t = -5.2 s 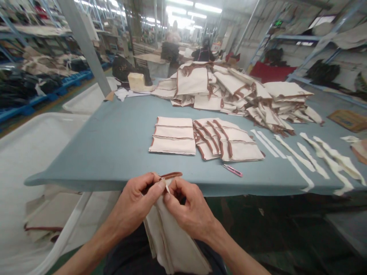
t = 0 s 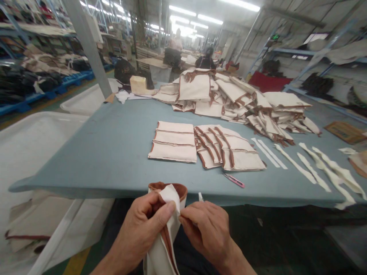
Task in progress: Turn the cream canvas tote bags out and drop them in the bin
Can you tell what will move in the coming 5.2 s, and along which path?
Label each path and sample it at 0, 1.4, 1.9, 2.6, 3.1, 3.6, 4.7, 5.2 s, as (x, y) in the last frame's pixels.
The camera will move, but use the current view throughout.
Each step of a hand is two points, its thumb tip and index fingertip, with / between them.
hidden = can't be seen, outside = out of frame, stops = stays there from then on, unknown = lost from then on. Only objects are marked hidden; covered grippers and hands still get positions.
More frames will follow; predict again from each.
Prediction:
cream canvas tote bag with brown trim: (163, 241) (158, 258) (158, 253) (158, 250) (158, 253) (158, 248) (163, 249) (168, 248)
white fabric strip: (174, 203) (166, 244) (167, 247) (167, 245) (174, 256) (171, 270) (172, 273) (172, 262)
left hand: (177, 203)/(176, 213) (153, 225)/(161, 230) (153, 236)/(166, 232) (165, 222)/(165, 233) (160, 220)/(157, 233) (164, 215)/(159, 230) (172, 226)/(179, 232) (173, 225)/(177, 236)
right hand: (181, 216)/(179, 219) (164, 226)/(166, 244) (168, 226)/(170, 245) (168, 224)/(168, 243) (174, 253)/(173, 274) unknown

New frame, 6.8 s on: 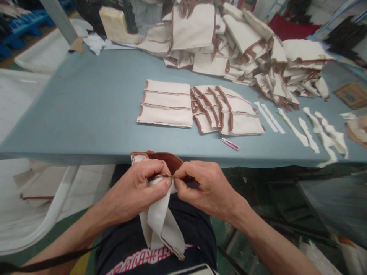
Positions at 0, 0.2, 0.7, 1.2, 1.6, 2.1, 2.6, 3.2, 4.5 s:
cream canvas tote bag with brown trim: (161, 210) (161, 210) (154, 208) (149, 207) (150, 206) (153, 208) (150, 209) (149, 207) (156, 206)
white fabric strip: (158, 216) (157, 216) (156, 215) (153, 214) (154, 215) (153, 216) (155, 216) (154, 216) (154, 225)
left hand: (166, 179)/(164, 191) (164, 177)/(161, 188) (157, 179)/(161, 183) (148, 180)/(158, 182) (147, 176)/(159, 182) (151, 184)/(168, 186) (147, 182)/(159, 181) (156, 188)/(145, 188) (160, 181)/(145, 196)
right hand: (181, 178)/(178, 187) (179, 177)/(176, 186) (167, 185)/(175, 186) (161, 186)/(168, 191) (159, 180)/(167, 186) (163, 187)/(166, 191) (169, 187)/(169, 193) (164, 183)/(163, 191) (165, 186)/(161, 194)

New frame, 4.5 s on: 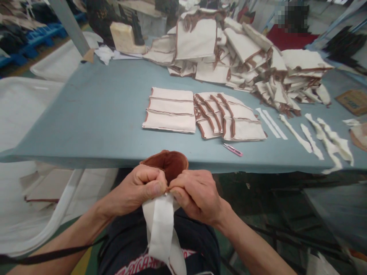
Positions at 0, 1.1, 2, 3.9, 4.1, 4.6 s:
cream canvas tote bag with brown trim: (163, 210) (157, 212) (156, 215) (111, 203) (115, 200) outside
white fabric strip: (162, 228) (161, 233) (151, 243) hidden hidden outside
left hand: (168, 185)/(152, 200) (165, 206)/(145, 210) (170, 203)/(145, 222) outside/(112, 274) (131, 261)/(115, 261) unknown
right hand: (172, 190)/(168, 198) (177, 203)/(170, 207) (170, 214)/(169, 217) unknown

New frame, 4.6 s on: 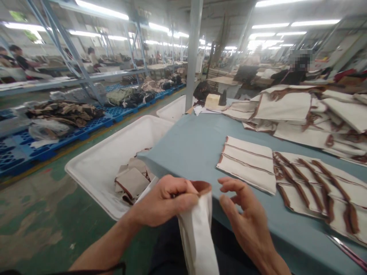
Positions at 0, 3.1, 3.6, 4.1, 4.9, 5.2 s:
cream canvas tote bag with brown trim: (248, 163) (248, 163) (251, 156) (243, 169) (239, 198) outside
right hand: (220, 192)/(222, 191) (254, 198)/(249, 211) (254, 198)/(249, 209) (248, 213)/(255, 222) (274, 233)/(264, 238) outside

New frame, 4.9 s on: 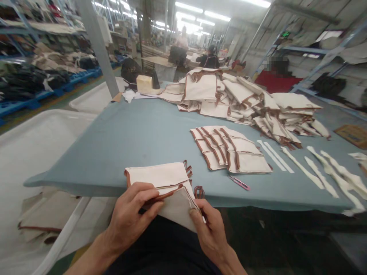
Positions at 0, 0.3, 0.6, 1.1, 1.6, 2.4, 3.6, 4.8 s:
cream canvas tote bag with brown trim: (166, 189) (213, 228) (195, 228) (188, 222) (187, 219) (175, 230) (185, 239) (187, 235)
left hand: (158, 200)/(161, 196) (139, 183)/(151, 182) (139, 197)/(142, 201) (164, 210)/(168, 208) (171, 215)/(175, 212) (174, 224)/(175, 239) (177, 223)/(173, 238) (177, 222)/(181, 231)
right hand: (191, 209)/(187, 215) (257, 211)/(243, 224) (213, 212)/(205, 217) (205, 218)/(198, 218) (204, 221)/(195, 219) (177, 227)/(184, 228) (179, 226)/(185, 227) (188, 221)/(188, 225)

